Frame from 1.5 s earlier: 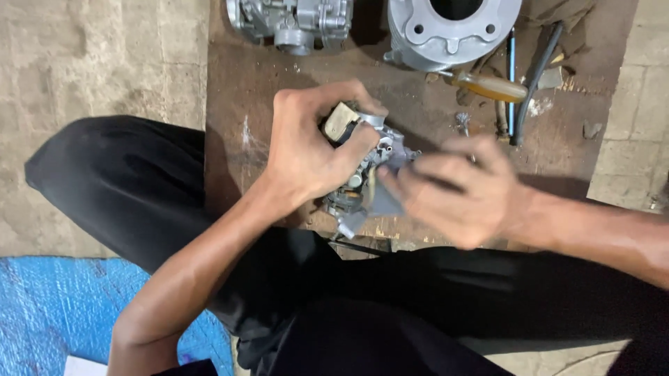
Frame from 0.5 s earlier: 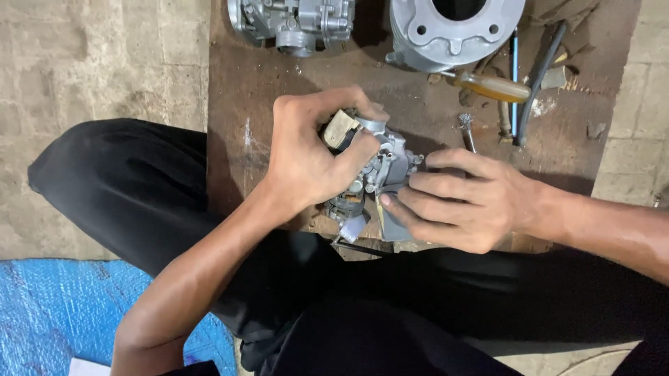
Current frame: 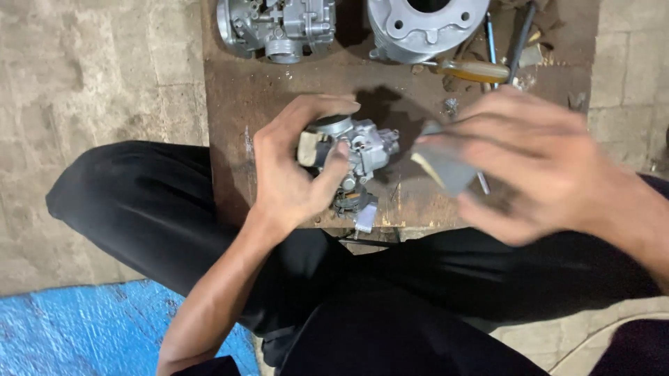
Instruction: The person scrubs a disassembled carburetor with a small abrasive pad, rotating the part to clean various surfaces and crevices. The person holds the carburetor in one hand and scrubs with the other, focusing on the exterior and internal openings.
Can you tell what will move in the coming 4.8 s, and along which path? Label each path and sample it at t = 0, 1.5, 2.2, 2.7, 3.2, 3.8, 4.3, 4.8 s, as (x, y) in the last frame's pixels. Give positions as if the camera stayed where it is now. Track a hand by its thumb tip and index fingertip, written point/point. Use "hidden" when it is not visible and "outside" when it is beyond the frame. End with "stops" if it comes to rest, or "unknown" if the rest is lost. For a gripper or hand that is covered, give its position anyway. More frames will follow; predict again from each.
grey abrasive pad: (446, 162) (417, 185) (386, 179) (387, 172) (411, 197) (399, 180) (413, 171) (415, 173)
left hand: (343, 153)/(351, 113) (340, 164)/(351, 144) (337, 168)/(346, 149) (337, 166)/(344, 151) (337, 165)/(343, 153) (337, 155)/(341, 145) (335, 164)/(343, 153) (345, 155)/(343, 148)
right hand: (450, 183)/(434, 149) (396, 191)/(411, 181) (369, 187)/(381, 183) (371, 176)/(382, 180) (397, 201)/(407, 197) (387, 184)/(396, 186) (407, 172)/(414, 176) (410, 172)/(415, 179)

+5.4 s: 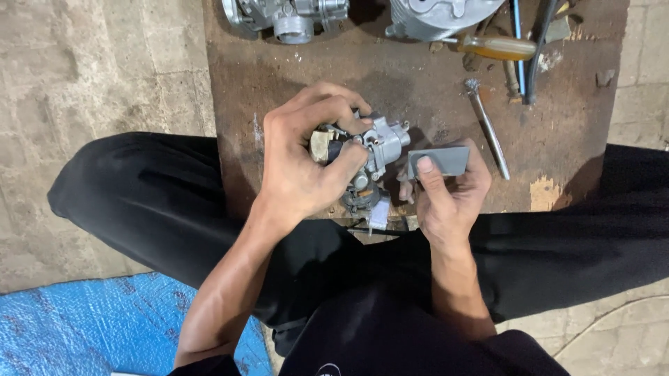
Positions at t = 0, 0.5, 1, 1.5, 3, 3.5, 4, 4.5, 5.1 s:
grey abrasive pad: (438, 163) (420, 169) (409, 158) (406, 161) (402, 152) (406, 150) (402, 160) (401, 150) (400, 142)
right hand: (424, 163)/(439, 166) (402, 169)/(409, 160) (387, 152)/(411, 139) (388, 153)/(405, 142) (387, 141)/(395, 149) (391, 136)/(407, 151) (387, 144)/(406, 162) (382, 136)/(407, 158) (379, 133)/(404, 148)

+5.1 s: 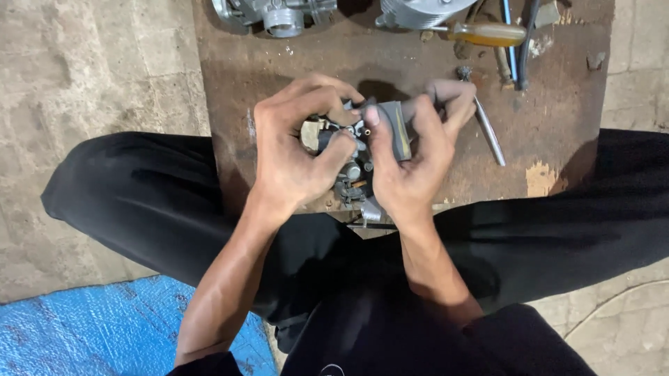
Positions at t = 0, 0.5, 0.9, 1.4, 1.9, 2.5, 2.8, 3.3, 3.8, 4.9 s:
grey abrasive pad: (390, 129) (392, 148) (394, 134) (400, 165) (391, 132) (391, 128) (392, 127) (410, 159) (398, 153) (405, 160)
right hand: (369, 121)/(394, 136) (370, 136)/(392, 148) (372, 125)/(393, 139) (378, 150)/(399, 161) (376, 122)/(387, 131) (374, 118)/(390, 130) (373, 118)/(391, 125) (398, 144)/(409, 147) (380, 145)/(400, 146) (388, 143)/(400, 138)

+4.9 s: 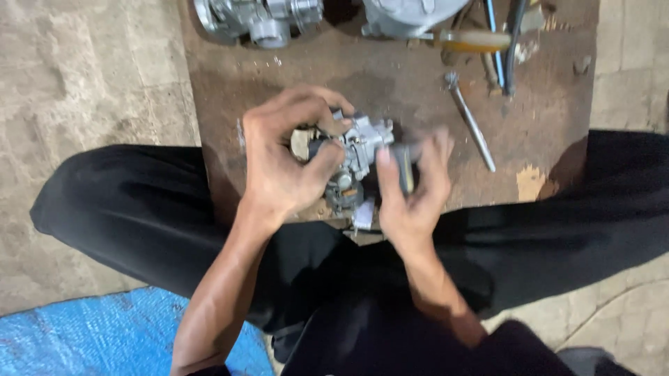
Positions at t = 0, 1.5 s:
grey abrasive pad: (397, 167) (389, 149)
right hand: (380, 150)/(392, 146) (373, 153)/(383, 125)

